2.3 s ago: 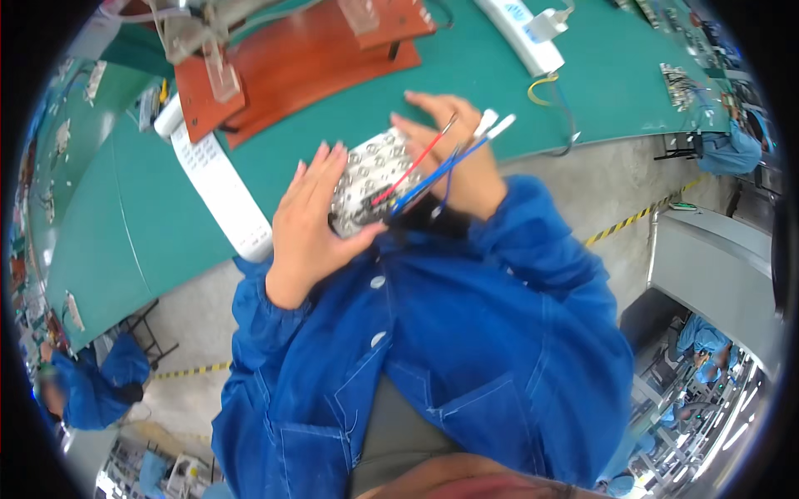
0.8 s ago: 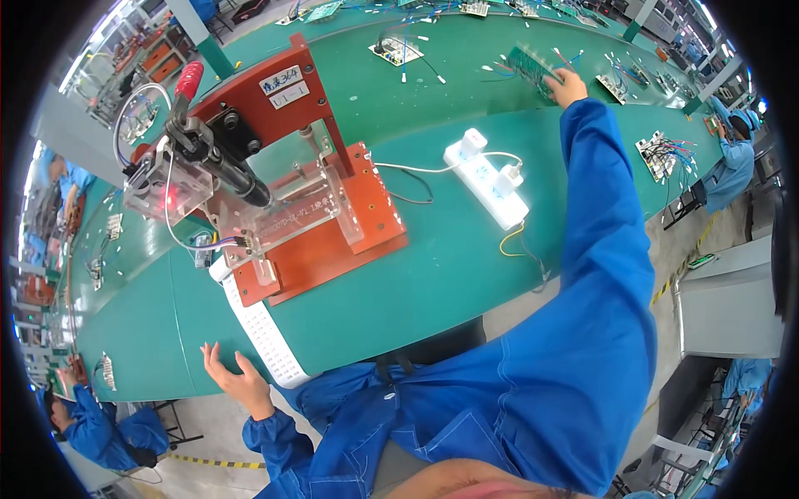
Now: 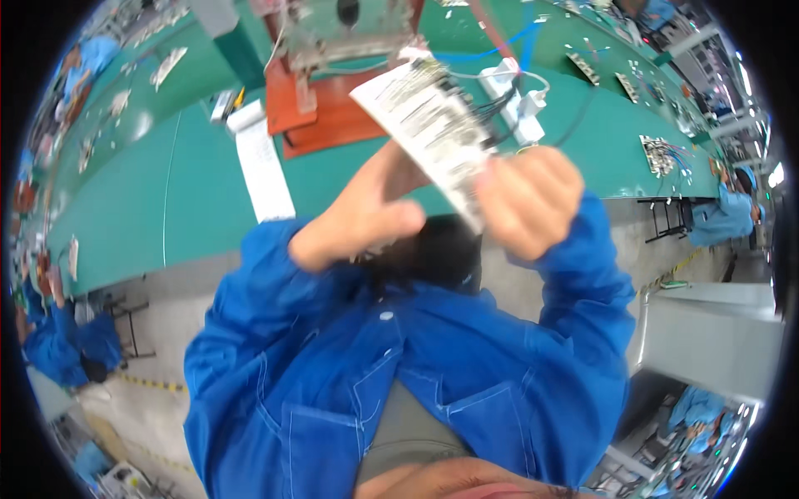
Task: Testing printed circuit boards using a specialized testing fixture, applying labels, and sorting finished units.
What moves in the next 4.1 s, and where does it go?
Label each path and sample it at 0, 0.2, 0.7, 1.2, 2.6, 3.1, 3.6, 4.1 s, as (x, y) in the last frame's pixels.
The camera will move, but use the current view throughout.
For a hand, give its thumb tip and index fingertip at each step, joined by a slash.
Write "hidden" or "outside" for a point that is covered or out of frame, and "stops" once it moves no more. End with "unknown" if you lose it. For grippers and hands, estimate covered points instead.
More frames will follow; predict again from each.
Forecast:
white circuit board with springs and wires: (427, 135) (370, 165) (389, 193) (379, 142) (358, 72) (353, 76) stops
white strip of labels: (263, 168) (263, 168) (263, 168) (263, 168) (263, 168) (263, 168) (271, 196) (273, 182)
left hand: (428, 219)/(446, 117) (381, 208)/(419, 109) (355, 262)/(400, 160) (363, 186)/(362, 103) outside (253, 248)/(240, 236) (291, 251)/(297, 247) (284, 247)/(293, 250)
right hand: (489, 188)/(483, 173) (430, 225)/(420, 200) (424, 205)/(410, 159) (375, 203)/(358, 162) (348, 94)/(341, 122) (373, 169)/(375, 141) (307, 239)/(295, 231) (307, 242)/(299, 238)

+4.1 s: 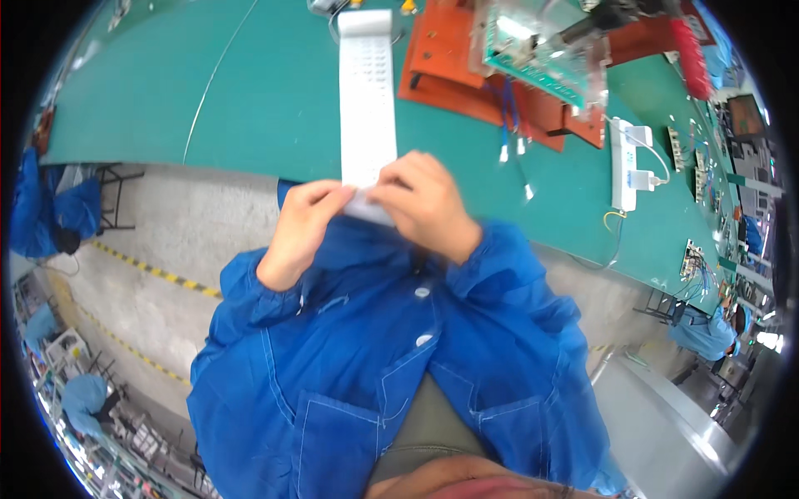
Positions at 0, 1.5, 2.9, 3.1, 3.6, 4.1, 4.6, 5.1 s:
white circuit board with springs and wires: (539, 60) (539, 60) (478, 188) (474, 192) (472, 196) (476, 197) (476, 186) (673, 122)
red-handled test fixture lever: (690, 56) (639, 60) hidden hidden hidden hidden hidden hidden
left hand: (347, 193)/(354, 198) (288, 144)/(284, 164) (457, 224)/(490, 169) (459, 225)/(487, 170) (465, 229)/(484, 169) (460, 224)/(484, 169) (451, 216)/(477, 149) (452, 216)/(473, 159)
right hand: (382, 203)/(377, 197) (666, 63)/(699, 47) (512, 173)/(508, 149) (527, 187)/(526, 183) (514, 182)/(515, 179) (518, 202)/(521, 187) (492, 225)/(518, 165) (660, 150)/(694, 142)

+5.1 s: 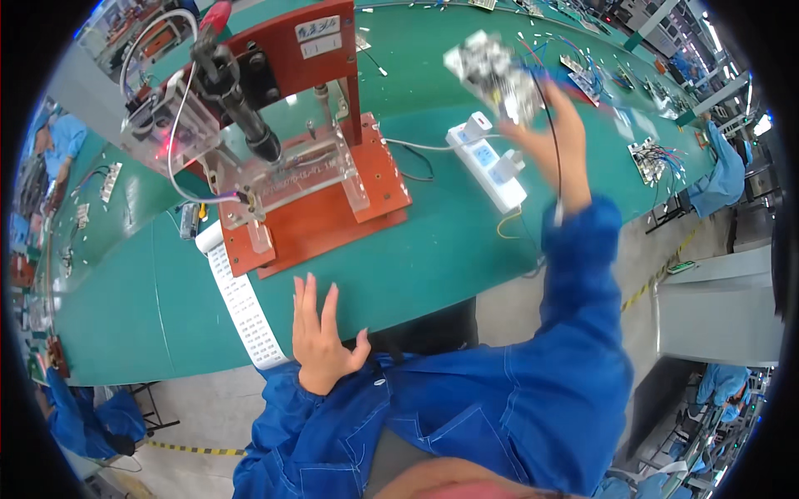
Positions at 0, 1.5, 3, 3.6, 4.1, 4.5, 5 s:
white circuit board with springs and wires: (494, 77) (380, 79) (380, 79) hidden hidden hidden hidden
white circuit board with springs and wires: hidden (373, 397) (295, 191) stops
left hand: (356, 330)/(332, 286) (351, 346)/(376, 320) outside/(227, 6) (246, 372)/(237, 369) (285, 357)/(293, 350) (283, 349)/(299, 344) (274, 348)/(288, 340)
right hand: (495, 121)/(524, 73) (419, 322)/(400, 311) (305, 196)/(319, 230) (341, 274)/(338, 228) (297, 346)/(282, 340) (298, 348)/(288, 345) (293, 347)/(286, 346)

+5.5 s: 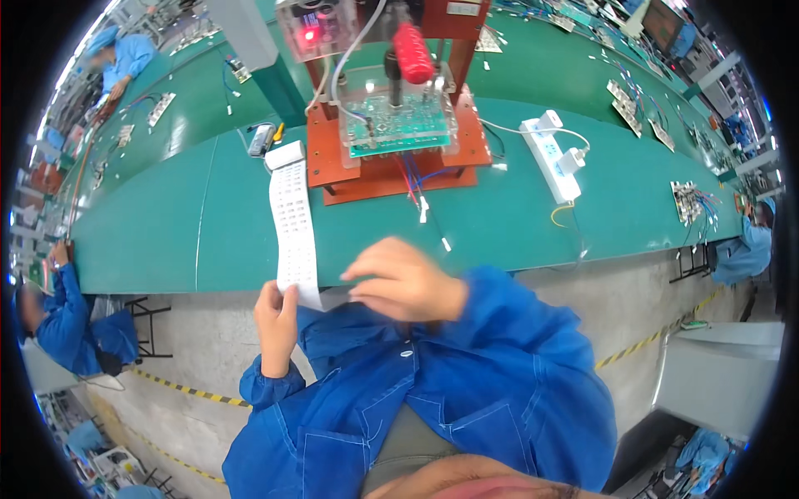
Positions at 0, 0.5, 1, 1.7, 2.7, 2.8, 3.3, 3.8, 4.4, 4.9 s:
white circuit board with springs and wires: (398, 130) (398, 130) (398, 130) (395, 144) (411, 269) (412, 268) (414, 266) (416, 264) (610, 166) (519, 35)
red-handled test fixture lever: (413, 54) (412, 58) hidden hidden hidden hidden hidden hidden outside outside
left hand: (291, 288)/(292, 283) (251, 261)/(253, 262) (253, 264)/(258, 262) (250, 272)/(255, 266) (404, 301)/(395, 238) (403, 301)/(395, 238) (403, 300)/(395, 239) (395, 289)/(392, 226) (378, 280)/(378, 238) (365, 285)/(361, 250)
right hand: (364, 298)/(362, 294) (393, 75)/(398, 19) unknown

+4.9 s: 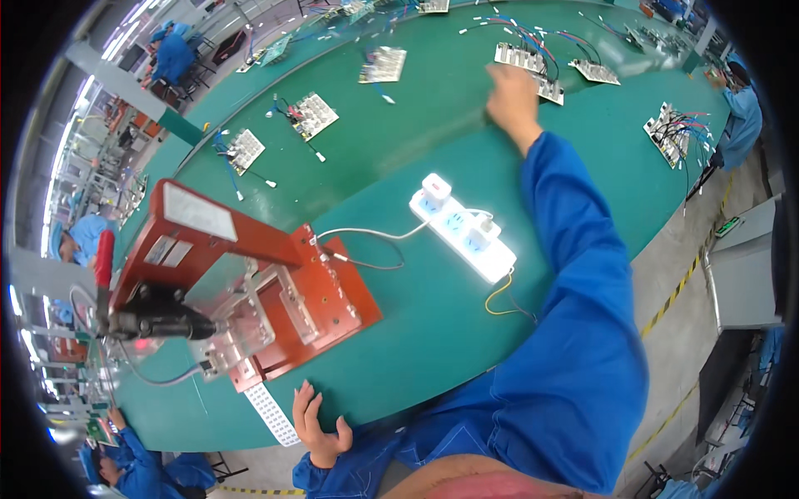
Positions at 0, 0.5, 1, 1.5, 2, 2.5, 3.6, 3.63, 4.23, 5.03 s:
white circuit board with springs and wires: (544, 89) (567, 69) (454, 492) outside (318, 476) (272, 379) (266, 306) (272, 305) (262, 328) (262, 328)
white strip of labels: (268, 409) (268, 409) (268, 409) (268, 409) (268, 409) (268, 409) (268, 409) (268, 409) (268, 409) (262, 389)
left hand: (337, 419)/(318, 396) (339, 409)/(321, 387) (366, 468)/(303, 466) outside/(306, 451) outside/(307, 451) (266, 402)/(226, 379) (149, 336)/(140, 332) (198, 405)/(193, 413) (301, 444)/(294, 435) (312, 428)/(307, 414)
right hand: (496, 94)/(495, 73) (574, 81)/(583, 75) (537, 458)/(556, 427) outside (351, 472)/(318, 443) (285, 361)/(292, 369) (278, 307)/(298, 323) (275, 310)/(297, 327) (322, 418)/(313, 410) (300, 431)/(294, 431)

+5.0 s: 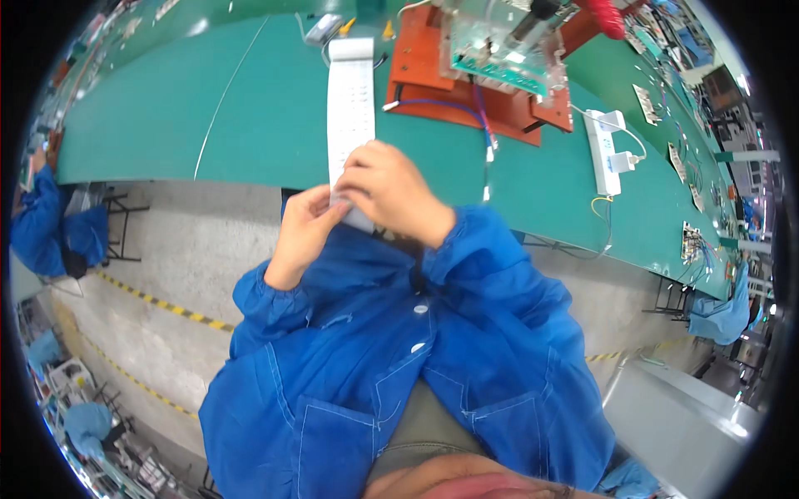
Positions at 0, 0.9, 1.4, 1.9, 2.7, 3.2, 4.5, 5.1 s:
white circuit board with springs and wires: (499, 62) (499, 62) (499, 62) (499, 62) (512, 174) (482, 209) (478, 210) (662, 160)
red-handled test fixture lever: (603, 16) (564, 14) (575, 24) hidden hidden hidden hidden hidden
left hand: (345, 207)/(351, 188) (301, 140)/(303, 136) (303, 141)/(307, 140) (309, 135)/(311, 135) (400, 204)/(422, 160) (448, 238)/(476, 173) (438, 236)/(469, 169) (453, 213)/(478, 164)
right hand: (348, 195)/(346, 189) (572, 20)/outside (586, 12)/outside unknown

